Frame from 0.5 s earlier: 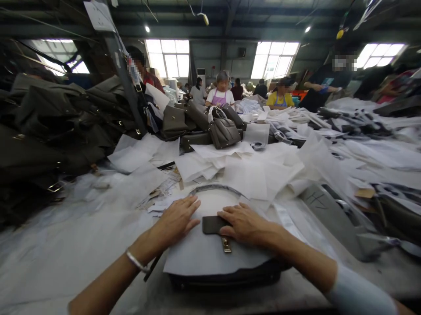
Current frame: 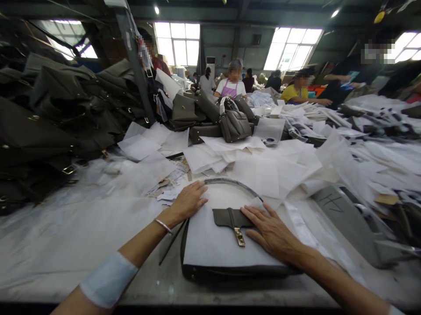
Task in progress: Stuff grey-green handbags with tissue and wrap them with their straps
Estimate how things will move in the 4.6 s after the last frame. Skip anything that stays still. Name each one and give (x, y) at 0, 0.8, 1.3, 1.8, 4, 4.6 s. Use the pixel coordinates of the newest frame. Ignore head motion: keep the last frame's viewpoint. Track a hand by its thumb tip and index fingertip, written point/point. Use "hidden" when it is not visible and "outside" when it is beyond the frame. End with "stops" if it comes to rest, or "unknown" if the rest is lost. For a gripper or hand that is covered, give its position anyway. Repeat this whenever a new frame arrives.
grey-green handbag with tissue-covered flap: (232, 238) (230, 238) (230, 229) (230, 236) (233, 240) (233, 236)
left hand: (207, 199)/(209, 188) (220, 261)/(223, 237) (227, 262)/(233, 243) (224, 267)/(245, 256) (228, 265)/(245, 254) (232, 273)/(244, 252)
right hand: (247, 230)/(240, 209) (251, 256)/(239, 228) (256, 261)/(234, 242) (240, 268)/(237, 236) outside (260, 276)/(252, 271)

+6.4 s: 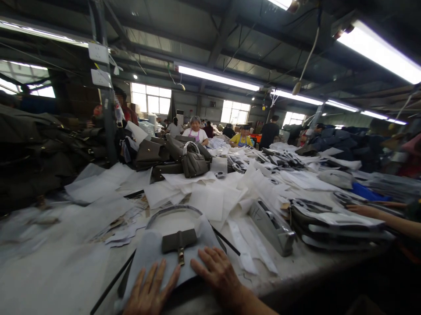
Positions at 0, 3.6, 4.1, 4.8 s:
grey-green handbag with tissue-covered flap: (178, 255) (164, 243) (168, 246) (170, 246)
left hand: (150, 290)/(178, 270) (172, 263)/(186, 248) (180, 271)/(190, 260) (180, 272)/(190, 259)
right hand: (203, 273)/(192, 262) (189, 259)/(184, 250) (201, 270)/(198, 259) (253, 240)/(254, 242)

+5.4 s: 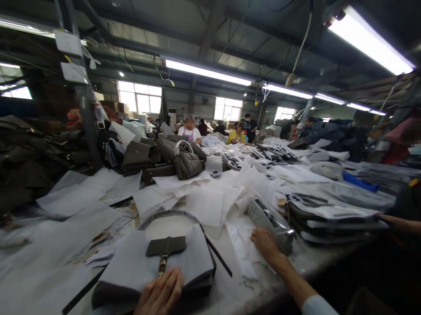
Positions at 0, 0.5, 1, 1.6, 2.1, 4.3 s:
long white foam pad: hidden hidden outside (131, 311) (132, 310) (147, 308)
long white tissue strip: (253, 249) (253, 247) (264, 250) (265, 263) (260, 266) (275, 292)
right hand: (253, 238)/(253, 242) (253, 233)/(253, 235) (256, 226)/(259, 232) (255, 242)/(261, 239) (254, 250)/(259, 255) outside/(251, 290)

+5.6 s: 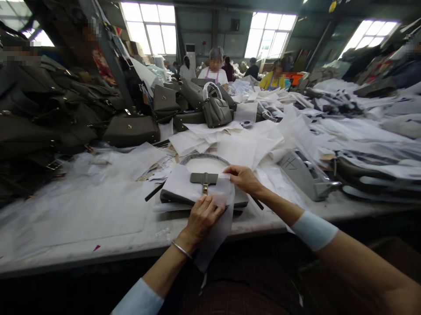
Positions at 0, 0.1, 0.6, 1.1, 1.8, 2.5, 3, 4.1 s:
long white tissue strip: (220, 214) (223, 204) (252, 215) (231, 207) (225, 201) (231, 193) (225, 190) (225, 188)
right hand: (226, 175)/(224, 175) (227, 170)/(228, 168) (245, 181)/(241, 183) (225, 172)/(223, 174) (224, 167)/(224, 167) (243, 186)/(236, 185) (228, 175)/(220, 179) unknown

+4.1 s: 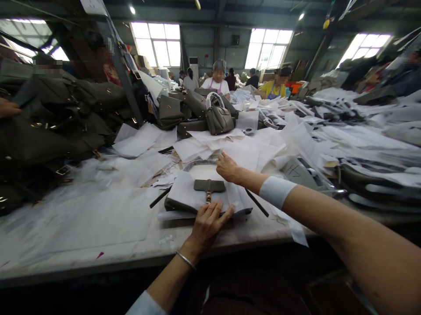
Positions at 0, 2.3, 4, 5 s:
grey-green handbag with tissue-covered flap: (208, 196) (200, 191) (204, 197) (205, 197)
long white foam pad: (197, 215) (204, 207) (193, 214) (196, 213)
long white tissue strip: (229, 194) (219, 184) (229, 195) (229, 195)
left hand: (223, 214)/(234, 206) (200, 202)/(206, 193) (205, 208)/(214, 204) (206, 208)/(216, 203)

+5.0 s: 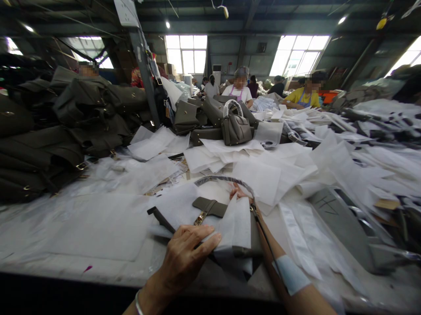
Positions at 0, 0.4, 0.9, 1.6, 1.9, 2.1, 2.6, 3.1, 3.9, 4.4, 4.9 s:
grey-green handbag with tissue-covered flap: (208, 222) (204, 207) (203, 209) (211, 214) (211, 214) (210, 215) (210, 216) (210, 214) (211, 219) (211, 217) (208, 210)
long white foam pad: (194, 242) (206, 222) (201, 219) (197, 236) (196, 239) (195, 238) (194, 237) (194, 237) (194, 245) (193, 243) (194, 230)
long white tissue strip: (237, 226) (224, 201) (229, 213) (235, 268) (236, 226) (237, 217) (237, 214) (233, 213) (235, 208) (235, 203) (235, 200)
left hand: (206, 242)/(218, 239) (205, 223)/(210, 211) (207, 217)/(213, 200) (225, 241)/(235, 231) (225, 245)/(236, 235) (226, 247)/(236, 235) (225, 248)/(236, 235) (225, 249)/(235, 235) (226, 255)/(237, 242) (227, 255)/(237, 243) (218, 233)/(231, 223)
right hand: (235, 190)/(234, 185) (248, 202)/(249, 197) (242, 233)/(243, 219) (235, 308)/(237, 312) (247, 212)/(245, 211) (235, 188)/(236, 182) (233, 180)/(231, 178) (231, 175)/(225, 173) (233, 166)/(234, 169) (235, 161)/(237, 163) (233, 169)/(236, 172)

